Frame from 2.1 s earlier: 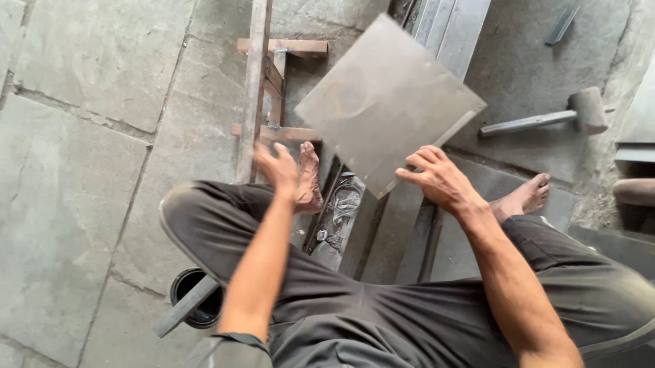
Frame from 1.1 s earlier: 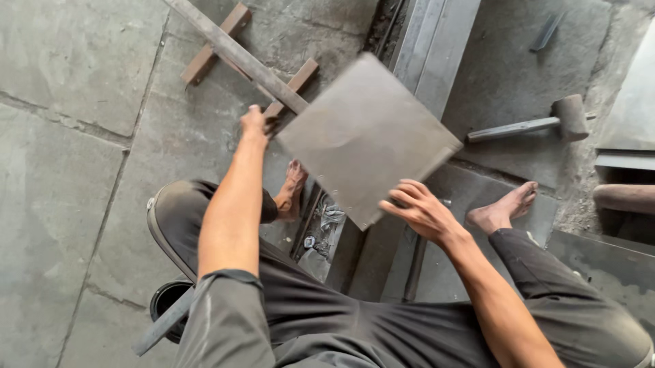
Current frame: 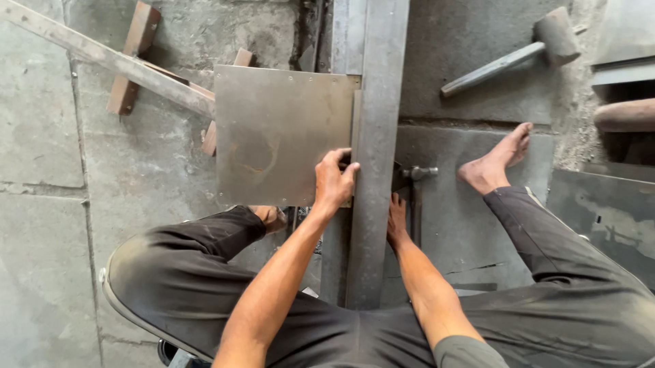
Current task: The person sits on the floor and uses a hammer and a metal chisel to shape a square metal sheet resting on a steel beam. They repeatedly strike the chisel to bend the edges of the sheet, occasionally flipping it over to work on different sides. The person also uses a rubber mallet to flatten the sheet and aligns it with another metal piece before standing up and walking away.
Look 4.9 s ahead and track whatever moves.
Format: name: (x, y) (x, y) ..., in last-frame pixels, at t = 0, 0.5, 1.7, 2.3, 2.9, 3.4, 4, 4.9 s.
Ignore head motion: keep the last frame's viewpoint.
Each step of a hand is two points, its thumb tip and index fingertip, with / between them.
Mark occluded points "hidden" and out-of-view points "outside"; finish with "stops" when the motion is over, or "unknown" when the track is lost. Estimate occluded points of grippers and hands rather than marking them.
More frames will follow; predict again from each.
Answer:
ball-peen hammer: (417, 199) (417, 199) (439, 144) (210, 193) (179, 102) (262, 100) (258, 192) (431, 177)
wide-blade metal chisel: (399, 176) (404, 175) (302, 177) (306, 176) (312, 115) (314, 97) (310, 126) (303, 171)
left hand: (357, 164)/(351, 151) (349, 173)/(342, 144) (332, 168)/(331, 174) (341, 162)/(339, 165) (352, 110)/(350, 112) (344, 104)/(344, 110) (341, 167)/(336, 164) (323, 171)/(323, 173)
right hand: (375, 212)/(375, 198) (407, 173)/(412, 163) (430, 168)/(449, 137) (251, 219)/(182, 179) (232, 150)/(160, 88) (282, 138)/(231, 85) (302, 236)/(248, 195) (414, 199)/(437, 169)

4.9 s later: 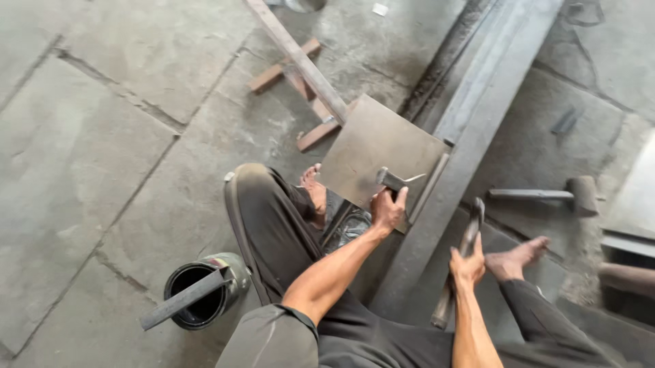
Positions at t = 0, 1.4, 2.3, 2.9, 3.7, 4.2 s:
square metal sheet with folded edge: (384, 162) outside (643, 255) (633, 259) stops
square metal sheet with folded edge: hidden hidden outside outside (422, 290) (431, 170)
ball-peen hammer: (467, 245) (426, 268) stops
wide-blade metal chisel: (397, 181) (459, 234) (454, 257) hidden hidden hidden
left hand: (407, 190)/(400, 195) (458, 236)/(464, 225) (447, 259)/(452, 248) (441, 268)/(452, 256) (434, 269)/(445, 258) (408, 143)/(412, 126)
right hand: (450, 253)/(477, 238) outside unknown

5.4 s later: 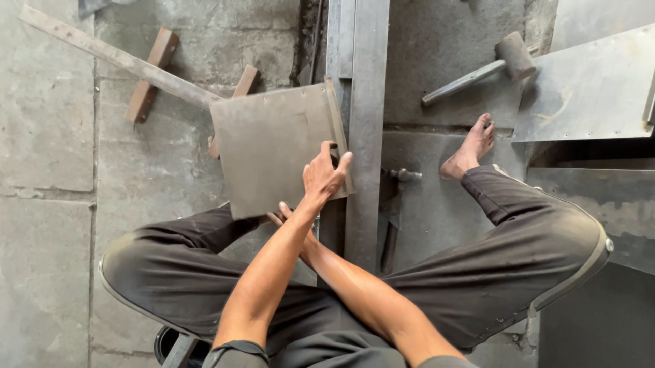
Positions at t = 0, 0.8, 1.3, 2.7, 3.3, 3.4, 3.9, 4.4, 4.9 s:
square metal sheet with folded edge: (281, 149) (288, 134) stops
ball-peen hammer: (396, 204) (396, 204) (396, 204) (283, 191) (305, 106) (272, 90) (226, 63) (258, 108) (263, 191)
wide-blade metal chisel: hidden hidden (420, 145) hidden (318, 120) (320, 114) (317, 103) (318, 137) (329, 163)
left hand: (349, 158)/(333, 143) (359, 166)/(346, 140) (380, 148)/(356, 112) (344, 175)/(339, 183) (345, 129)/(341, 141) (344, 116)/(339, 129) (344, 103)/(340, 113) (345, 131)/(340, 137) (342, 177)/(338, 176)
right hand: (285, 204)/(282, 202) (392, 197)/(394, 185) (411, 161)/(422, 149) (334, 219)/(290, 185) (325, 139)/(300, 91) (302, 126)/(269, 70) (264, 95)/(221, 35) (290, 148)/(253, 90) (296, 218)/(251, 174)

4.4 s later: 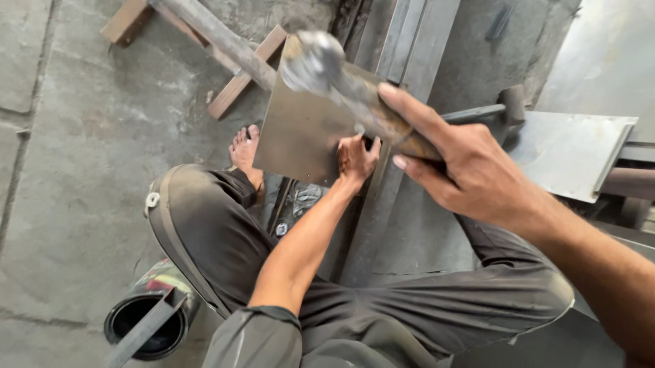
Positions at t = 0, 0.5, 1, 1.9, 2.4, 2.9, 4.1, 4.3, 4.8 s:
ball-peen hammer: (363, 102) (334, 184) (361, 173) (446, 130) (396, 198) (390, 211) (390, 211) (391, 209) (414, 189)
wide-blade metal chisel: (366, 136) (360, 160) (364, 158) (374, 102) (333, 112) (349, 172) (306, 140) (341, 152) (345, 153)
left hand: (381, 134)/(373, 138) (360, 176)/(355, 175) (364, 177)/(360, 172) (384, 110)/(373, 116) (343, 115)/(342, 102) (362, 168)/(358, 153) (303, 130)/(298, 133) (344, 150)/(333, 152) (353, 153)/(346, 159)
right hand: (404, 159)/(396, 90) (390, 230)/(369, 178) (397, 215)/(369, 168) (435, 151)/(453, 113) (396, 206)/(407, 195) (368, 162)/(369, 162) (415, 174)/(424, 163) (385, 207)/(406, 207) (412, 183)/(410, 188)

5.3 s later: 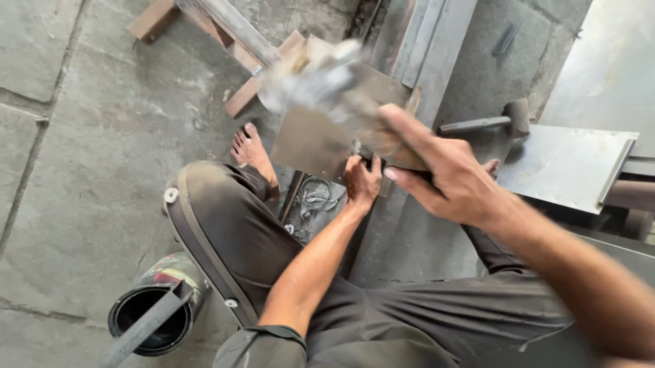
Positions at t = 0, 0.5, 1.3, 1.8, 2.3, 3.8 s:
ball-peen hammer: (366, 112) (339, 108) (461, 104) (453, 113) (456, 102) (522, 21)
wide-blade metal chisel: (364, 152) (366, 154) (375, 146) (367, 151) (384, 115) (391, 95)
left hand: (378, 150)/(370, 158) (378, 158)/(371, 157) (383, 147)/(372, 154) (376, 152)/(368, 157) (393, 121)/(382, 126) (400, 102)/(391, 109)
right hand: (398, 173)/(395, 110) (377, 159)/(354, 96) (456, 131)/(478, 86) (450, 120)/(471, 89) (460, 125)/(474, 84) (508, 95)/outside

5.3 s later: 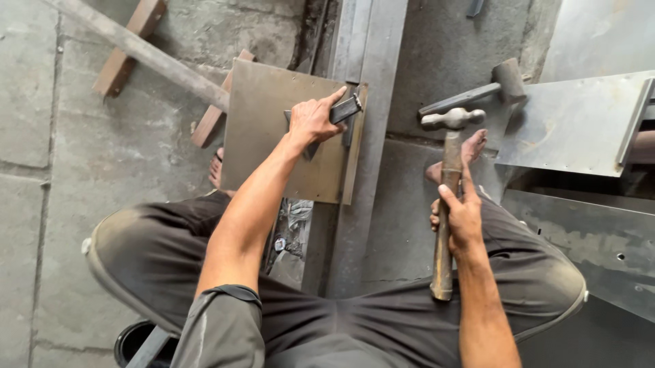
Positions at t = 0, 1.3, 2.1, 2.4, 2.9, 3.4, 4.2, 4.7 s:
ball-peen hammer: (451, 174) (418, 189) (434, 165) (263, 150) (352, 150) (419, 113) (400, 146) (409, 169)
wide-blade metal chisel: (327, 120) (294, 157) (332, 154) (329, 146) (334, 144) (345, 107) (341, 103) (405, 190)
small flat steel strip: (350, 127) (338, 176) hidden hidden hidden hidden hidden (350, 122)
left hand: (342, 129)/(342, 85) (295, 149)/(295, 148) (340, 160)/(333, 170) (338, 158)/(331, 161) (340, 147)/(339, 149) (350, 115)/(342, 117) (349, 111)/(343, 116) (341, 160)/(351, 94)
right hand: (440, 188)/(460, 159) (410, 216)/(432, 171) (389, 196)/(383, 157) (317, 196)/(267, 139) (368, 189)/(365, 121) (386, 147)/(386, 74) (400, 177)/(418, 152) (440, 172)/(440, 173)

